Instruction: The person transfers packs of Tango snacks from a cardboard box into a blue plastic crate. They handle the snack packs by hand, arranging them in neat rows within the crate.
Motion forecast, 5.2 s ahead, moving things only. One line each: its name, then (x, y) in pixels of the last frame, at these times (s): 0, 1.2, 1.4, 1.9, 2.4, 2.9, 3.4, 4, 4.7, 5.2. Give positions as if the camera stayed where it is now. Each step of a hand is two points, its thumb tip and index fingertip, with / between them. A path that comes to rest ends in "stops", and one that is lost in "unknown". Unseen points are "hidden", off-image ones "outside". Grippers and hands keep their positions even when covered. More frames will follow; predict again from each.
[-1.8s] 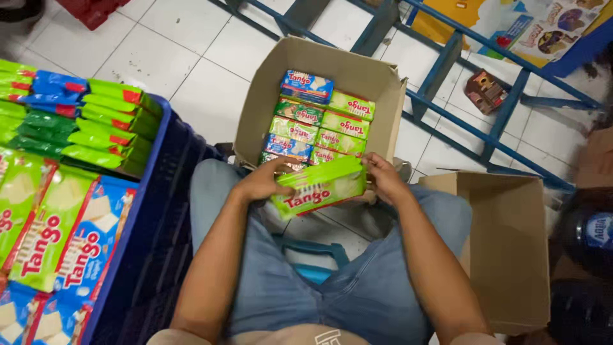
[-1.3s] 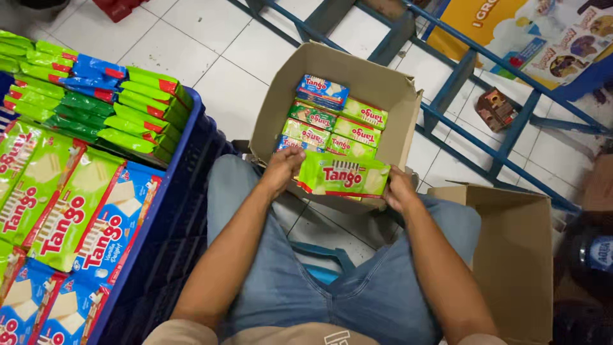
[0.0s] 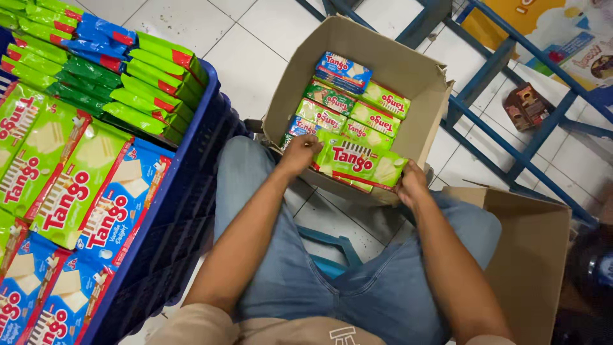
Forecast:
stack of light green Tango wafer packs: (360, 161) (367, 154) (366, 151) (362, 155) (370, 100) outside outside (28, 60) (26, 51) (16, 46)
left hand: (322, 144)/(320, 144) (319, 141)/(316, 145) (317, 141)/(314, 147) (312, 144)/(311, 144) (207, 191)/(202, 195) (32, 215)/(8, 187) (25, 218)/outside (27, 217)/(6, 194) (30, 144)/outside (1, 75)/outside
right hand: (405, 160)/(396, 159) (404, 141)/(396, 149) (405, 142)/(398, 149) (399, 143)/(394, 152) (413, 78)/(415, 79) outside outside outside outside (61, 12)/(66, 12)

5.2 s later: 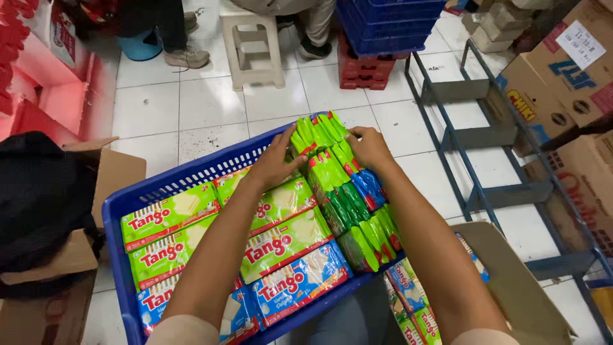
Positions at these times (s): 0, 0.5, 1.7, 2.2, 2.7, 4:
stack of light green Tango wafer packs: outside outside outside outside outside (425, 334)
left hand: (307, 159)/(295, 125) (323, 158)/(323, 135) (373, 224)/(376, 194) outside (464, 286)/(470, 284) (421, 274)/(427, 267)
right hand: (347, 136)/(346, 133) (352, 135)/(348, 132) (377, 230)/(384, 201) (441, 343)/(449, 341) outside outside/(431, 337)

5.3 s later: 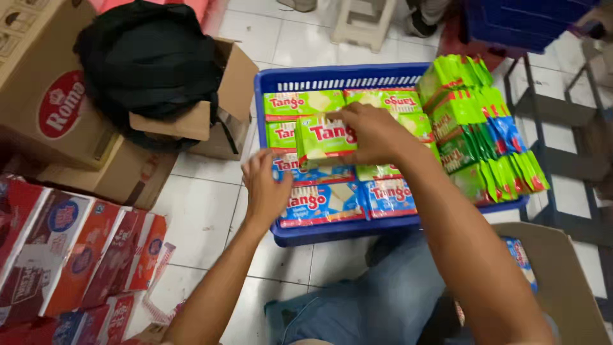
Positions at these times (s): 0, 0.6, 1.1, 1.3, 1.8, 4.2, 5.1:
stack of light green Tango wafer packs: (335, 137) (298, 92) (301, 95) (301, 94) (300, 96) hidden hidden
left hand: (288, 176)/(282, 157) (266, 138)/(248, 107) (265, 138)/(254, 105) (266, 139)/(254, 107) (265, 137)/(251, 101) unknown
right hand: (341, 163)/(328, 120) (296, 113)/(278, 81) (289, 115)/(279, 81) (289, 116)/(279, 82) (279, 124)/(275, 82) (493, 270)/(518, 269) (491, 311)/(512, 317)

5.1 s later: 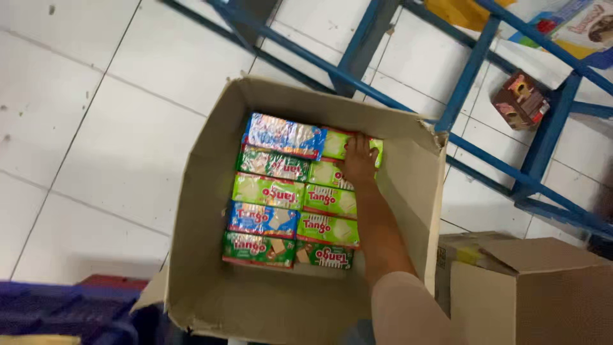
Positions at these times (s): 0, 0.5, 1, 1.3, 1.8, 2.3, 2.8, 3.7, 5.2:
stack of light green Tango wafer packs: (352, 149) (353, 148) (371, 150) (391, 228) hidden hidden hidden hidden hidden
right hand: (336, 163)/(349, 144) (340, 161)/(350, 136) (351, 154)/(371, 133) (365, 252)/(371, 188) unknown

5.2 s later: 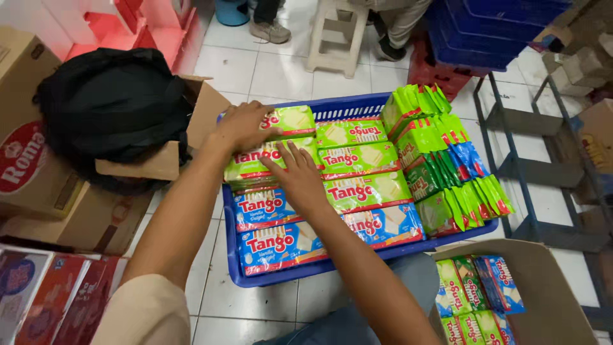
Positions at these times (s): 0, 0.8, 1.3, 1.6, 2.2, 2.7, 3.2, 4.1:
stack of light green Tango wafer packs: hidden hidden outside outside (493, 343) outside outside (553, 344)
left hand: (286, 129)/(274, 109) (289, 144)/(268, 138) (372, 174)/(380, 149) outside outside/(496, 342) outside outside outside/(544, 329)
right hand: (280, 182)/(261, 159) (276, 186)/(259, 163) (468, 322)/(462, 309) outside outside outside outside outside

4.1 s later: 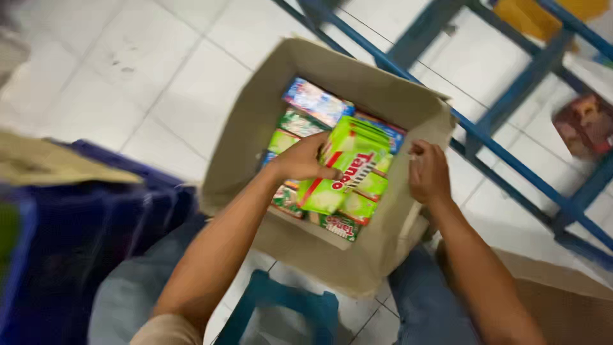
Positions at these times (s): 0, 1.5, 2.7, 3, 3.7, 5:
stack of light green Tango wafer packs: (345, 166) outside outside outside outside hidden
left hand: (339, 177)/(341, 147) outside outside outside outside (298, 186)/(309, 184)
right hand: (415, 158)/(414, 145) outside outside outside outside (346, 184)/(362, 166)

